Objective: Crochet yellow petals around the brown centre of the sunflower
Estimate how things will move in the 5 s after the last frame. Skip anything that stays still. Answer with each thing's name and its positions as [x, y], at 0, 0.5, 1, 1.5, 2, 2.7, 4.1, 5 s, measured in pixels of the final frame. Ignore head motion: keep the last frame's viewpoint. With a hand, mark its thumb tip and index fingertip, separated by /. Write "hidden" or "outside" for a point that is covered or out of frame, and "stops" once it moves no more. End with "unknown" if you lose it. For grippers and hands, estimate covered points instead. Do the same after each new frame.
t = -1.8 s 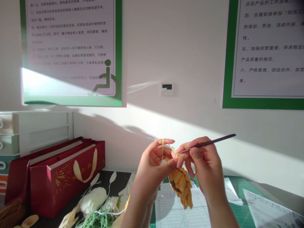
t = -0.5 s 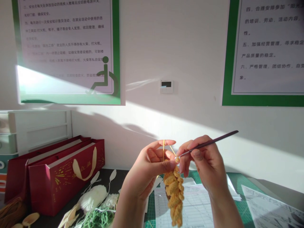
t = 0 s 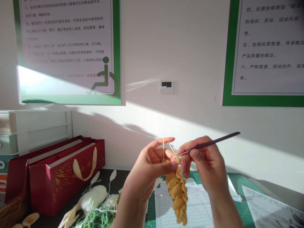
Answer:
dark-handled crochet hook: [208, 144] [207, 143] [208, 142] [208, 142] [206, 142] [206, 144] [211, 157] [207, 165]
yellow crocheted sunflower: [177, 190] [178, 191] [178, 190] [178, 188] [179, 188] [180, 195] [181, 185] [180, 177]
left hand: [182, 166]/[174, 141] [183, 165]/[176, 143] [182, 161]/[173, 143] [183, 160]/[172, 142] [183, 161]/[173, 142] [182, 164]/[176, 147] [179, 158]/[172, 142] [181, 152]/[164, 128]
right hand: [192, 147]/[191, 149] [197, 147]/[195, 149] [197, 146]/[195, 148] [196, 145]/[194, 148] [196, 145]/[194, 147] [199, 147]/[197, 150] [184, 157]/[184, 157] [181, 152]/[180, 152]

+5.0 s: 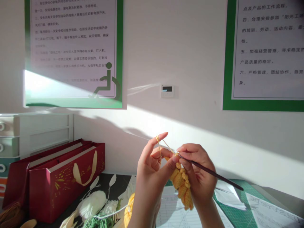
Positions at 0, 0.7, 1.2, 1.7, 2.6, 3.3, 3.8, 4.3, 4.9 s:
dark-handled crochet hook: [208, 171] [192, 150] [197, 191] [201, 151] [200, 147] [207, 149] [215, 154] [216, 172] [218, 173]
yellow crocheted sunflower: [182, 182] [176, 179] [176, 183] [171, 191] [181, 184] [181, 186] [181, 184] [180, 182] [182, 179]
left hand: [182, 158]/[166, 134] [180, 154]/[170, 140] [182, 158]/[170, 142] [180, 167]/[175, 145] [183, 164]/[178, 150] [183, 166]/[180, 153] [182, 166]/[179, 154] [180, 163]/[176, 151] [182, 165]/[174, 147]
right hand: [182, 158]/[181, 158] [184, 145]/[186, 153] [178, 164]/[177, 167] [197, 147]/[195, 156] [191, 148]/[190, 152] [197, 151]/[196, 153] [196, 157]/[195, 160] [187, 164]/[185, 168] [188, 164]/[187, 165]

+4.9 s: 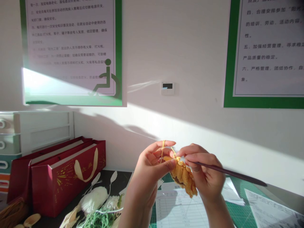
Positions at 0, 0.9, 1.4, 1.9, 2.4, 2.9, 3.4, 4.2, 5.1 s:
dark-handled crochet hook: [219, 169] [199, 184] [215, 157] [194, 147] [189, 191] [209, 151] [196, 146] [203, 145] [208, 148]
yellow crocheted sunflower: [182, 175] [176, 177] [173, 180] [174, 179] [171, 179] [172, 189] [175, 179] [178, 175] [177, 179]
left hand: [182, 161]/[174, 144] [181, 151]/[167, 136] [176, 155]/[164, 135] [177, 150]/[170, 137] [180, 159]/[164, 136] [181, 164]/[167, 133] [181, 157]/[171, 137] [189, 170]/[177, 140] [191, 159]/[177, 142]
right hand: [188, 160]/[187, 161] [181, 159]/[180, 161] [195, 154]/[193, 155] [184, 143]/[186, 155] [173, 164]/[169, 168] [202, 149]/[198, 153] [184, 147]/[182, 150] [195, 144]/[193, 147] [194, 149]/[193, 151]

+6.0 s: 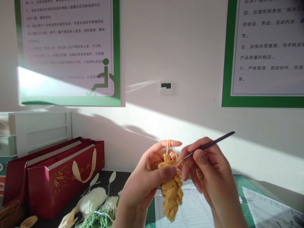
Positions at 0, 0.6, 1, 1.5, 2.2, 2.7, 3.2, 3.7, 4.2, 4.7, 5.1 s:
dark-handled crochet hook: [205, 147] [207, 146] [203, 145] [215, 149] [221, 158] [225, 190] [193, 191] [223, 175] [187, 146] [195, 153] [206, 192]
yellow crocheted sunflower: [171, 187] [169, 184] [169, 183] [169, 182] [168, 181] [168, 179] [168, 181] [163, 181] [163, 180] [164, 179] [168, 185]
left hand: [179, 169]/[179, 145] [173, 161]/[176, 143] [173, 159]/[173, 142] [176, 161]/[174, 141] [174, 159]/[172, 140] [175, 158]/[170, 139] [173, 154]/[158, 127] [171, 158]/[157, 125] [173, 162]/[164, 131] [174, 157]/[156, 128] [178, 163]/[165, 136]
right hand: [195, 147]/[192, 152] [193, 147]/[191, 151] [193, 146]/[190, 150] [196, 151]/[194, 154] [194, 157]/[191, 158] [183, 169]/[180, 166] [181, 164]/[175, 164] [186, 163]/[184, 163] [179, 143]/[178, 155] [180, 148]/[184, 158] [181, 169]/[177, 170]

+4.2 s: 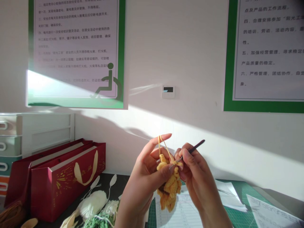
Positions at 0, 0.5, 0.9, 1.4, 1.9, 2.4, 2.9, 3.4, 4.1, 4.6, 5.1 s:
dark-handled crochet hook: [191, 151] [199, 159] [210, 196] [215, 161] [197, 153] [205, 152] [223, 164] [233, 174] [233, 194] [232, 191] [231, 188]
yellow crocheted sunflower: [169, 184] [170, 182] [173, 189] [173, 193] [172, 187] stops
left hand: [178, 167]/[169, 136] [179, 162]/[161, 132] [183, 167]/[169, 141] [186, 177]/[167, 133] [188, 173]/[170, 138] [182, 183]/[173, 141] [182, 185]/[173, 142] [184, 187]/[173, 142] [183, 185]/[172, 141] [183, 182]/[170, 140] [182, 177]/[169, 140]
right hand: [183, 148]/[182, 160] [185, 153]/[188, 163] [185, 173]/[182, 174] [206, 161]/[202, 166] [189, 155]/[185, 158] [198, 156]/[194, 160] [200, 166]/[198, 167] [201, 174]/[197, 173] [195, 180]/[190, 181] [197, 180]/[192, 174] [199, 180]/[196, 174]

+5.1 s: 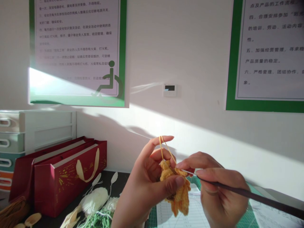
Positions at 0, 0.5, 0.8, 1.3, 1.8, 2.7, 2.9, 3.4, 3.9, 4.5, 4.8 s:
dark-handled crochet hook: [240, 192] [234, 192] [218, 198] [199, 197] [210, 153] [198, 157] [198, 157] [193, 195] [204, 165] [186, 154] [186, 156]
yellow crocheted sunflower: [175, 187] [175, 183] [177, 185] [169, 173] [170, 176] [173, 180] [174, 182] [171, 173] [175, 180] [170, 180] [171, 180]
left hand: [186, 178]/[171, 139] [193, 180]/[171, 138] [195, 180]/[166, 134] [180, 162]/[155, 128] [181, 165]/[162, 132] [178, 156]/[163, 131] [178, 158]/[163, 131] [179, 159]/[162, 136] [185, 169]/[163, 131] [182, 173]/[173, 140] [184, 172]/[170, 135]
right hand: [204, 182]/[201, 176] [189, 175]/[191, 175] [192, 182]/[195, 182] [183, 167]/[179, 166] [199, 150]/[195, 158] [186, 151]/[189, 162] [187, 151]/[189, 163] [180, 168]/[172, 176] [188, 161]/[187, 162] [180, 150]/[182, 161] [182, 154]/[179, 161]

